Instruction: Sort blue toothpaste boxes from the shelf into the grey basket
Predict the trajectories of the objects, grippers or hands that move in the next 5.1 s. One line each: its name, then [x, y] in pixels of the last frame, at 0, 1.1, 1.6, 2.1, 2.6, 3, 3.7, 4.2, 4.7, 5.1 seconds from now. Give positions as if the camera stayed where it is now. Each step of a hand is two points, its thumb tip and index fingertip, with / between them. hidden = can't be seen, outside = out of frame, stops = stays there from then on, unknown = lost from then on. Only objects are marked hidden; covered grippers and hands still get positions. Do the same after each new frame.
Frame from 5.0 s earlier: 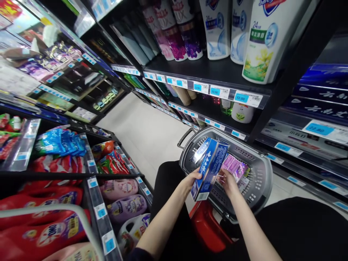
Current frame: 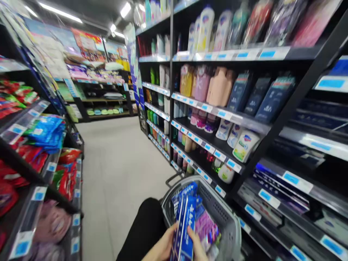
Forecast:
blue toothpaste box: [178, 231] [188, 231] [188, 230] [190, 225] [179, 228] [180, 232] [181, 232] [187, 237] [190, 234] [189, 235]
blue toothpaste box: [188, 229] [198, 235] [199, 235] [197, 233] [191, 228] [192, 235] [194, 235] [193, 238] [196, 237] [196, 236]
left hand: [181, 217]/[187, 219] [194, 231]/[195, 227] [194, 231]/[195, 228] [194, 230]/[192, 220] [181, 215]/[190, 222] [180, 219]/[191, 229] [183, 220]/[193, 229] [193, 226]/[193, 226] [193, 225]/[194, 224] [193, 227]/[194, 223]
right hand: [188, 220]/[182, 222] [197, 228]/[193, 224] [197, 227]/[192, 225] [197, 225]/[193, 223] [205, 221]/[197, 223] [199, 225]/[194, 223] [199, 225]/[195, 221] [195, 228]/[195, 220] stops

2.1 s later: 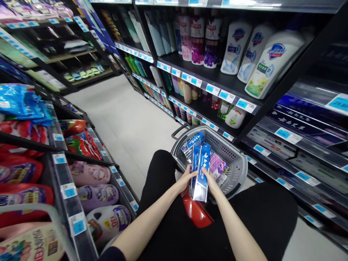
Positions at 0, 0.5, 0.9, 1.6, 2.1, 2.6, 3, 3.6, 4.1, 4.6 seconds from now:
blue toothpaste box: [195, 168] [184, 171] [186, 174] [186, 174] [193, 176] stops
blue toothpaste box: [202, 173] [195, 170] [197, 175] [199, 175] [199, 176] [202, 175] stops
left hand: [199, 172]/[197, 163] [184, 162]/[195, 166] [184, 165]/[196, 170] [187, 165]/[198, 170] [198, 169]/[198, 168] stops
right hand: [201, 168]/[198, 165] [208, 164]/[201, 165] [203, 168]/[199, 167] stops

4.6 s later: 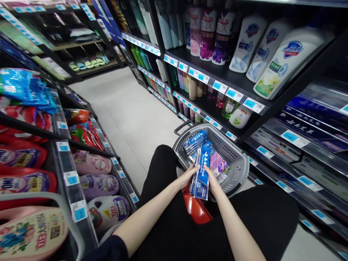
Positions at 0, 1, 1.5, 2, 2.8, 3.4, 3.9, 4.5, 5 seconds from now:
blue toothpaste box: [196, 171] [197, 164] [198, 166] [203, 165] [215, 150] [211, 131] [208, 132] [205, 133] [241, 124]
blue toothpaste box: [203, 172] [212, 170] [212, 171] [215, 169] [225, 168] [221, 164] [218, 164] [219, 165] [219, 156]
left hand: [200, 165]/[200, 164] [201, 178]/[206, 173] [203, 184]/[208, 171] [204, 178]/[204, 163] [196, 161]/[192, 160] [189, 142]/[188, 142] unknown
right hand: [203, 166]/[202, 160] [217, 163]/[207, 163] [219, 163]/[208, 164] [218, 161]/[209, 160] [230, 164]/[229, 163] [226, 160]/[224, 159] [223, 159]/[221, 159] [224, 159]/[221, 159] [223, 153]/[221, 155]

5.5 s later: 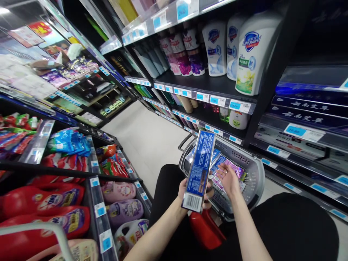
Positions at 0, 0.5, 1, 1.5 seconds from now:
blue toothpaste box: [200, 170] [200, 161] [192, 145] [196, 146]
left hand: [186, 178]/[210, 173] [199, 178]/[195, 160] [191, 155]/[188, 145] [194, 155]/[192, 145]

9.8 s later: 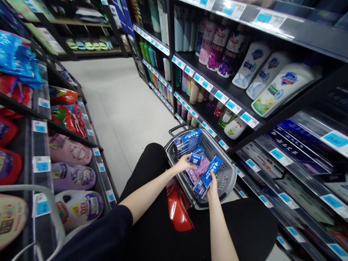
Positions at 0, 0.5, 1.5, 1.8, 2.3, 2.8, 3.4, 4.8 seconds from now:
blue toothpaste box: [195, 160] [185, 147] [191, 133] [192, 132] [191, 133] [191, 133] [192, 132] [185, 137]
blue toothpaste box: [208, 177] [207, 177] [210, 174] [210, 173] [211, 172] [211, 172] [213, 172] [186, 152]
left hand: [197, 169]/[196, 160] [184, 141]/[189, 144] [193, 137]/[191, 130] [193, 137]/[190, 131] [189, 143]/[189, 130] [189, 142]/[188, 132] [194, 137]/[189, 126] [185, 150]/[192, 158]
right hand: [210, 170]/[207, 170] [210, 170]/[207, 170] [213, 168]/[209, 167] [214, 167]/[210, 167] [215, 167]/[210, 165] [216, 167]/[210, 166] [216, 167]/[211, 167] [204, 174]/[205, 175]

